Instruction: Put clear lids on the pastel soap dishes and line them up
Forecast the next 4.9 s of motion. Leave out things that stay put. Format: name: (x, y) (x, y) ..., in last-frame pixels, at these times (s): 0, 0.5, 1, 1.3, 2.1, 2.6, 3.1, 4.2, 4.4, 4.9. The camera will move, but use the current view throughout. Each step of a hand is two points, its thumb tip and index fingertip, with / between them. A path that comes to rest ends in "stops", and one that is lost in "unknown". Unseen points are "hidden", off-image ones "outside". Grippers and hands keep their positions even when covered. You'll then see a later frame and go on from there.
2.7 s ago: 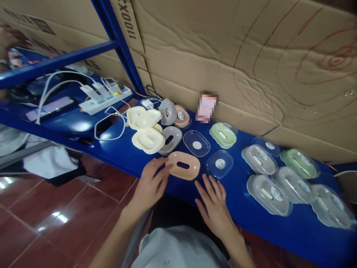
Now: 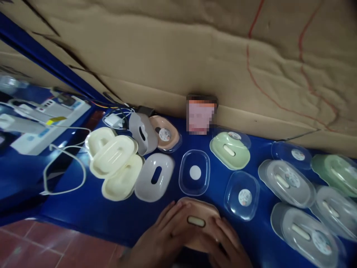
peach slotted soap dish: (196, 222) (194, 246) (190, 232) (199, 223) (197, 225) (197, 218) (197, 216) (211, 220) (335, 202) outside
clear lid with sticker: (194, 173) (194, 173) (194, 174) (229, 190) (202, 208) (201, 206) (202, 204) (215, 214) (342, 200) outside
left hand: (177, 235)/(199, 228) (185, 238)/(196, 225) (185, 230)/(190, 217) (193, 225)/(201, 207) (192, 212)/(200, 197) (190, 208)/(199, 192) (187, 203)/(199, 191) (185, 207)/(199, 205) (188, 218)/(203, 214) (194, 225)/(202, 221)
right hand: (212, 248)/(200, 236) (220, 249)/(219, 231) (210, 193)/(202, 188) (251, 205)/(246, 194) (215, 229)/(212, 209) (208, 217)/(204, 205) (214, 210)/(219, 197) (228, 208)/(231, 207) (306, 206)/outside (348, 186)/outside

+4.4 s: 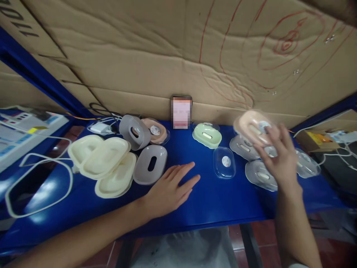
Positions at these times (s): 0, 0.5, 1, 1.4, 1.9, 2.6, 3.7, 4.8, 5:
peach slotted soap dish: (255, 128) (277, 133) stops
clear lid with sticker: (257, 127) (279, 131) stops
green slotted soap dish: (207, 136) (207, 136) (207, 136) (207, 136) (207, 136) (204, 148) (220, 186) (194, 185) (203, 188)
cream soap dish base: hidden hidden hidden hidden hidden hidden (202, 149) (224, 177) (205, 186)
clear lid with sticker: (224, 162) (224, 162) (224, 162) (224, 162) (213, 175) (206, 187) (186, 167) (175, 157) (175, 157)
left hand: (188, 186)/(199, 177) (194, 196)/(199, 190) (195, 196)/(199, 190) (194, 197)/(199, 190) (189, 204)/(205, 193) (193, 208)/(199, 198) (189, 179)/(191, 164) (191, 203)/(198, 197) (192, 207)/(203, 200)
right hand: (255, 147)/(267, 129) (276, 140)/(285, 132) unknown

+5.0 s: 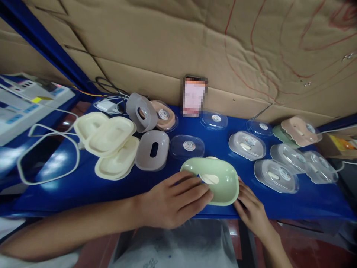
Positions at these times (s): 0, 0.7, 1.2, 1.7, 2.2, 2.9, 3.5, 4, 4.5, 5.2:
green slotted soap dish: (211, 181) (210, 167) (210, 164) (209, 165) (207, 168) (210, 168) (208, 169) (221, 164) (304, 152) (307, 155)
clear lid with sticker: (187, 147) (187, 147) (187, 147) (187, 147) (189, 139) (214, 166) (210, 168) (224, 163) (308, 151) (310, 154)
left hand: (199, 199)/(210, 193) (199, 181)/(208, 179) (194, 178)/(205, 173) (195, 178)/(203, 175) (182, 152)/(187, 140) (196, 180)/(206, 173) (196, 179)/(199, 174) (192, 180)/(203, 175) (193, 184)/(204, 181) (195, 185)/(195, 184)
right hand: (233, 198)/(226, 194) (228, 182)/(225, 172) (222, 183)/(218, 170) (220, 183)/(216, 172) (219, 184)/(219, 168) (222, 183)/(221, 169) (216, 186)/(215, 170) (233, 181)/(238, 169) (304, 164)/(322, 156) (276, 147)/(273, 135)

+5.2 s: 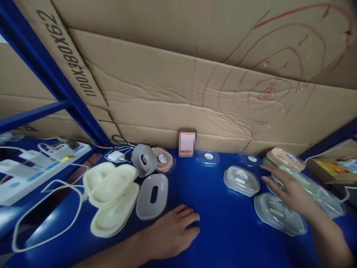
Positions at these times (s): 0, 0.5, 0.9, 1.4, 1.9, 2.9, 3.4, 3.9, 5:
grey slotted soap dish: (152, 196) (155, 190) (181, 200) (180, 204) (206, 187) (194, 200) (196, 202) (197, 202) (186, 189)
cream soap dish base: (113, 185) (113, 185) (113, 185) (113, 184) (145, 197) hidden hidden hidden hidden
clear lid with sticker: (207, 158) (207, 158) (207, 158) (207, 158) (207, 158) (207, 158) (207, 158) (207, 158) (188, 182)
clear lid with sticker: (249, 160) (238, 161) (229, 161) stops
left hand: (194, 234)/(194, 233) (178, 202)/(180, 194) (187, 228)/(200, 220) (114, 198)/(111, 187) (129, 224)/(137, 214) (183, 215)/(191, 208) (184, 216)/(189, 211) (184, 217)/(189, 211) (178, 200)/(184, 185)

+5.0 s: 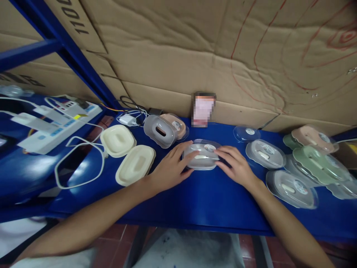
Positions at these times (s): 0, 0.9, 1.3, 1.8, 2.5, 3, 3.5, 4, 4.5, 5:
grey slotted soap dish: (201, 157) (201, 156) (214, 147) (278, 135) (257, 136) stops
clear lid with sticker: (202, 151) (202, 154) (215, 146) (279, 133) (258, 134) (261, 135) stops
clear lid with sticker: (247, 133) (247, 133) (247, 133) (247, 133) (247, 133) (221, 144) (218, 147) (219, 148) (221, 147) (224, 146)
grey slotted soap dish: (160, 131) (160, 131) (160, 131) (160, 131) (160, 131) (160, 131) (160, 131) (160, 131) (160, 131) (164, 141)
cream soap dish base: (136, 165) (136, 165) (136, 165) (136, 165) (136, 165) (136, 165) (136, 165) (190, 182) (211, 171) (208, 170)
left hand: (192, 166)/(198, 154) (192, 167)/(190, 161) (193, 168)/(197, 158) (195, 174)/(200, 170) (198, 180)/(212, 183) unknown
right hand: (217, 163)/(213, 152) (210, 169)/(201, 160) (222, 162)/(220, 143) (277, 142)/(283, 128) (250, 137)/(247, 128) (215, 167)/(211, 149) (219, 172)/(211, 155) (223, 169)/(217, 151) (229, 163)/(220, 148) (212, 186)/(204, 168)

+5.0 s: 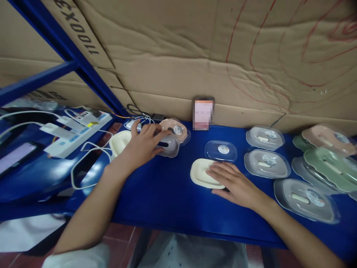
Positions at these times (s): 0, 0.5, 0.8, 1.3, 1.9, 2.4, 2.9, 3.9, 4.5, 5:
clear lid with sticker: (221, 151) (221, 151) (221, 151) (221, 151) (221, 151) (222, 154) (204, 157) (208, 157) (228, 138) (228, 138)
grey slotted soap dish: (166, 144) (195, 155) (201, 169) (206, 170) (203, 172) (196, 166) (204, 162) (208, 159) (227, 140) (227, 140)
cream soap dish base: (208, 173) (203, 178) (204, 187) (204, 189) hidden hidden hidden hidden hidden hidden
peach slotted soap dish: (175, 130) (175, 130) (175, 130) (175, 130) (175, 130) (175, 130) (175, 130) (175, 130) (177, 138) (179, 152)
clear lid with sticker: (177, 130) (177, 130) (177, 130) (177, 130) (177, 130) (177, 130) (177, 130) (177, 130) (182, 137) (202, 157)
left hand: (159, 144)/(170, 133) (187, 162)/(197, 159) (196, 177)/(207, 172) (197, 182)/(199, 178) (194, 186)/(196, 181) (188, 178)/(189, 172) (191, 170)/(198, 160) (193, 167)/(196, 156) (174, 144)/(180, 139) (159, 139)/(158, 132)
right hand: (214, 190)/(205, 172) (213, 192)/(210, 166) (215, 186)/(207, 169) (220, 187)/(213, 176) (212, 189)/(205, 182) (225, 166)/(218, 154) (222, 171)/(216, 160) (227, 175)/(206, 166) (221, 170)/(214, 156) (214, 179)/(207, 163)

